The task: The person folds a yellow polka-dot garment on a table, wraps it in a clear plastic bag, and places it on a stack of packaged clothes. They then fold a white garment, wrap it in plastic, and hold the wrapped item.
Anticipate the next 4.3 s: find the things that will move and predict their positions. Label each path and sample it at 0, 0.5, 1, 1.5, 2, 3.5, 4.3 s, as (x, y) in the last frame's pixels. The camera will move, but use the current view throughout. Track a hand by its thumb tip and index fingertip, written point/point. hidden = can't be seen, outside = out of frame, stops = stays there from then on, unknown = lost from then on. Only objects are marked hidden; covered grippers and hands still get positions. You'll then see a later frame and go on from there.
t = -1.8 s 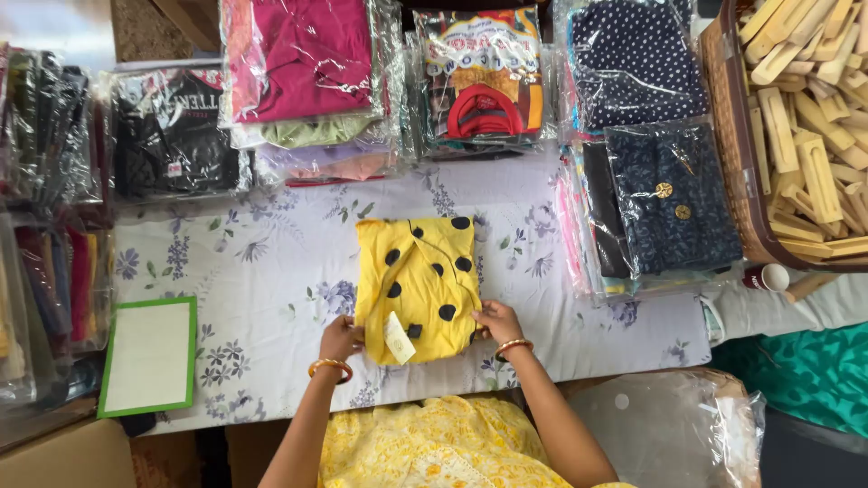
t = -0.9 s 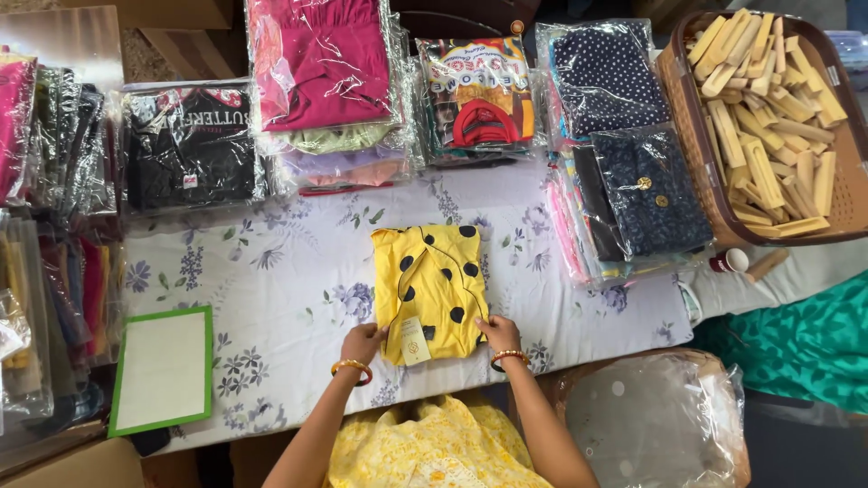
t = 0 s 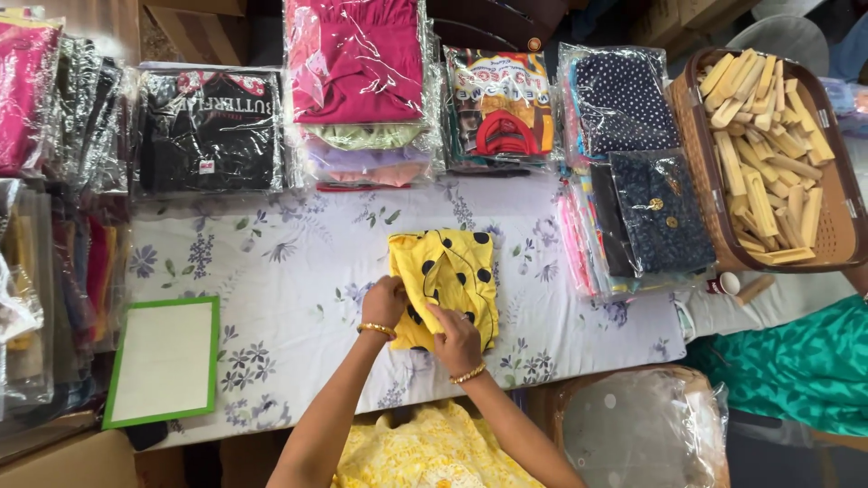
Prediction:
yellow polka-dot garment: (443, 289) (438, 286) (436, 286) (431, 254) (421, 254) (425, 257) (419, 265)
left hand: (404, 292)/(401, 288) (379, 262)/(377, 260) (395, 243)/(379, 210) (386, 209)/(378, 200) (376, 284)/(366, 277) (382, 287)/(370, 276) (412, 301)/(393, 267)
right hand: (440, 330)/(429, 304) (471, 284)/(474, 272) (470, 234)/(485, 208) (471, 203)/(478, 198) (469, 279)/(476, 270) (475, 284)/(485, 272) (456, 289)/(466, 270)

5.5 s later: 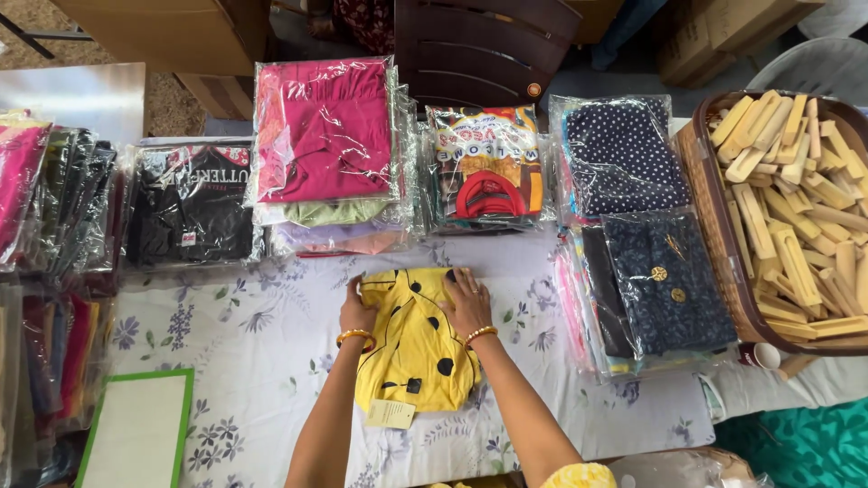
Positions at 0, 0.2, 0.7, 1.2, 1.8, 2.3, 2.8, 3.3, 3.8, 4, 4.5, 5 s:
clear plastic bag with round stickers: hidden hidden hidden hidden outside (468, 402) (431, 369) (425, 359) (303, 361) (260, 355) (266, 358) (295, 374)
left hand: (377, 305)/(359, 279) (380, 305)/(368, 280) (372, 331)/(359, 298) (378, 357)/(374, 320) (366, 390)/(365, 354) (414, 413)/(416, 382) (331, 403)/(377, 380) (352, 403)/(338, 377) (249, 375)/(255, 371) (188, 413)/(213, 413) (228, 428)/(197, 421) (249, 426)/(218, 406)
right hand: (442, 299)/(447, 272) (446, 309)/(448, 280) (609, 450)/(620, 436) outside (614, 483)/(623, 486) (511, 416)/(520, 385) (473, 393)/(480, 355) (493, 376)/(497, 370) outside outside outside (593, 438)/(583, 418)

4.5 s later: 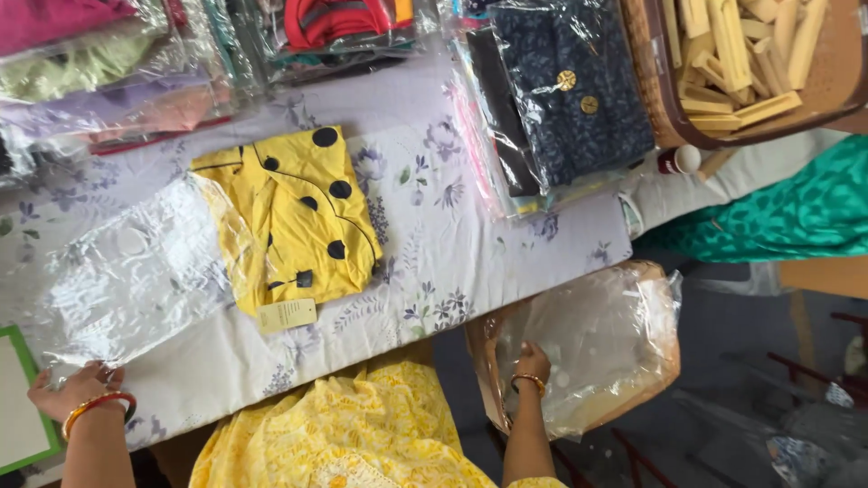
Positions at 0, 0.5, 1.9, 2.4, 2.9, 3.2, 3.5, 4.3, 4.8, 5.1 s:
clear plastic bag with round stickers: (142, 278) (183, 286) (181, 264) (181, 264) (181, 264) (181, 264) (181, 264) (181, 264) (181, 264) (147, 279)
clear plastic bag: hidden hidden hidden hidden hidden hidden hidden (162, 311) (249, 279) (256, 266)
left hand: (90, 372)/(45, 376) (107, 367)/(51, 360) (208, 307)/(155, 284) (209, 313)/(154, 290) (210, 318)/(156, 301) (209, 321)/(154, 299) (208, 323)/(138, 299) (141, 362)/(47, 384) (130, 369)/(68, 381) (108, 379)/(50, 391)
right hand: (522, 344)/(525, 341) (480, 301)/(469, 283) (493, 361)/(543, 343) (524, 329)/(527, 328) (511, 345)/(541, 330) (519, 332)/(571, 318) (532, 330)/(534, 330) (152, 364)/(119, 313) (261, 286)/(239, 247) (278, 261)/(274, 230)

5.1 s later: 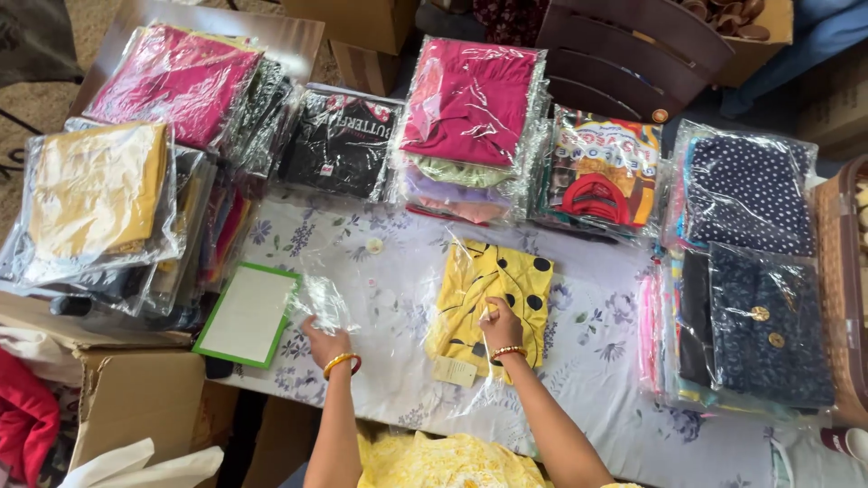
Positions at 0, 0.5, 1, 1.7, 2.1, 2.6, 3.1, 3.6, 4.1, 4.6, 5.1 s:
yellow polka-dot garment: (492, 305) (492, 305) (492, 305) (492, 305) (492, 305) (500, 307) (520, 314) (518, 312) (527, 299) (540, 306) (589, 316)
clear plastic bag with round stickers: (364, 291) (433, 314) (529, 395) outside outside outside hidden hidden hidden hidden hidden
clear plastic bag: (454, 319) (468, 298) (444, 305) (423, 300) (419, 286) (403, 294) (403, 294) (403, 294) (403, 294) (400, 295) (415, 293)
left hand: (340, 333)/(311, 319) (435, 363)/(474, 352) (559, 363)/(579, 358) (434, 336)/(420, 290) (430, 334)/(423, 290) (463, 322)/(459, 296) (477, 327)/(477, 298) (487, 334)/(471, 324) (526, 326)/(523, 307) (429, 343)/(400, 296) (458, 329)/(447, 277)
right hand: (480, 322)/(487, 301) (485, 350)/(488, 321) (573, 396)/(582, 378) outside (656, 406)/(660, 395) (524, 334)/(531, 326) (552, 342)/(560, 327) (548, 337)/(552, 322) (518, 342)/(542, 303) (552, 338)/(562, 312) (588, 350)/(605, 327)

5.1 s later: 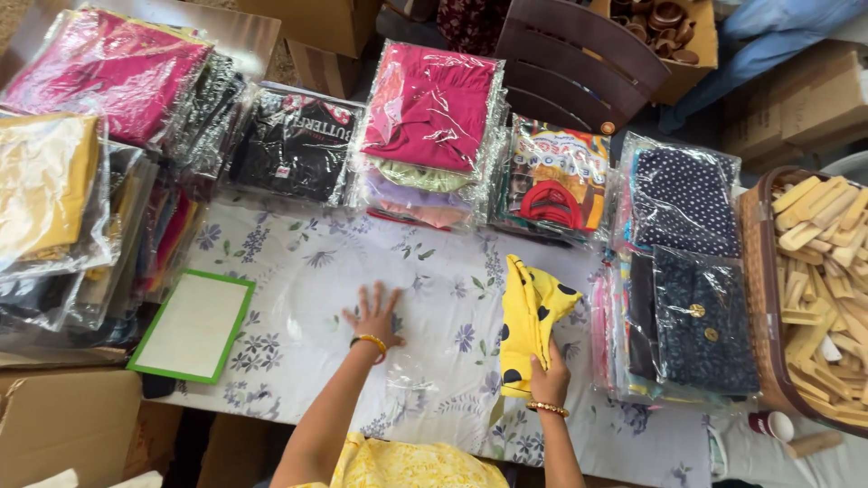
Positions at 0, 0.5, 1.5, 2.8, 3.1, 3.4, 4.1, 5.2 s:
yellow polka-dot garment: (533, 323) (502, 327) (447, 354) (415, 333) (406, 322) (389, 319) (396, 313) (389, 316)
clear plastic bag: (359, 305) (370, 298) (374, 293) (402, 306) (398, 302) (390, 302) stops
left hand: (405, 341)/(393, 286) (416, 340)/(412, 330) (401, 314)/(403, 317) (456, 367)/(471, 359) (457, 371)/(472, 362) (460, 375)/(478, 363) (432, 388)/(458, 356) (423, 398)/(436, 366)
right hand: (533, 356)/(548, 333) (518, 366)/(525, 340) (500, 393)/(476, 374) (460, 379)/(450, 369) (440, 368)/(444, 362) (431, 370)/(433, 353) (438, 356)/(438, 334) (397, 366)/(376, 325)

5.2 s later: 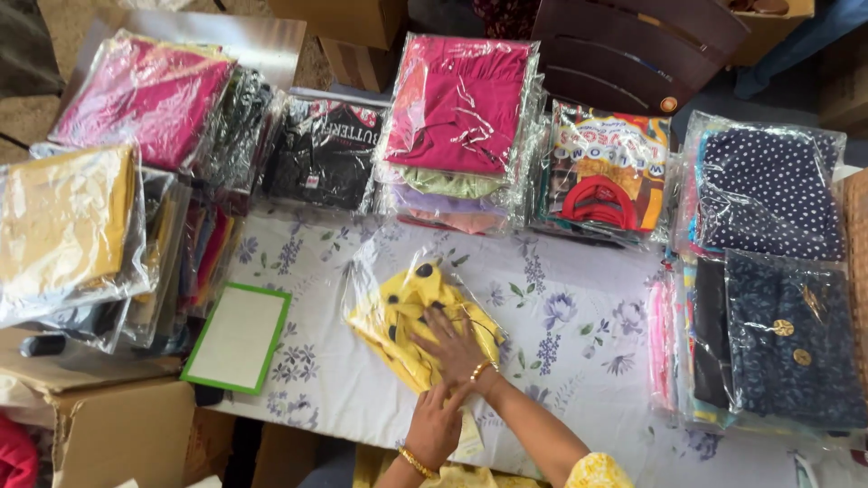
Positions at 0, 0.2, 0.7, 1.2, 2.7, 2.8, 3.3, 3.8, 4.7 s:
yellow polka-dot garment: (425, 325) (422, 320) (426, 316) (426, 316) (400, 303) (403, 299) (405, 292) stops
clear plastic bag: (418, 319) (417, 313) (421, 313) (422, 314) (401, 306) (406, 303) (410, 297) stops
left hand: (457, 416)/(470, 383) (451, 418)/(463, 383) (411, 397)/(409, 370) (410, 398)/(407, 369) (402, 407)/(403, 375) (398, 407)/(398, 376) (390, 403)/(387, 371) (387, 397)/(385, 369) (342, 298)/(335, 289)
right hand: (433, 378)/(411, 335) (427, 358)/(403, 324) (443, 350)/(435, 335) (423, 388)/(406, 355) (393, 302)/(402, 262) (396, 299)/(411, 256) (395, 354)/(400, 318) (389, 347)/(374, 320) (426, 328)/(425, 286)

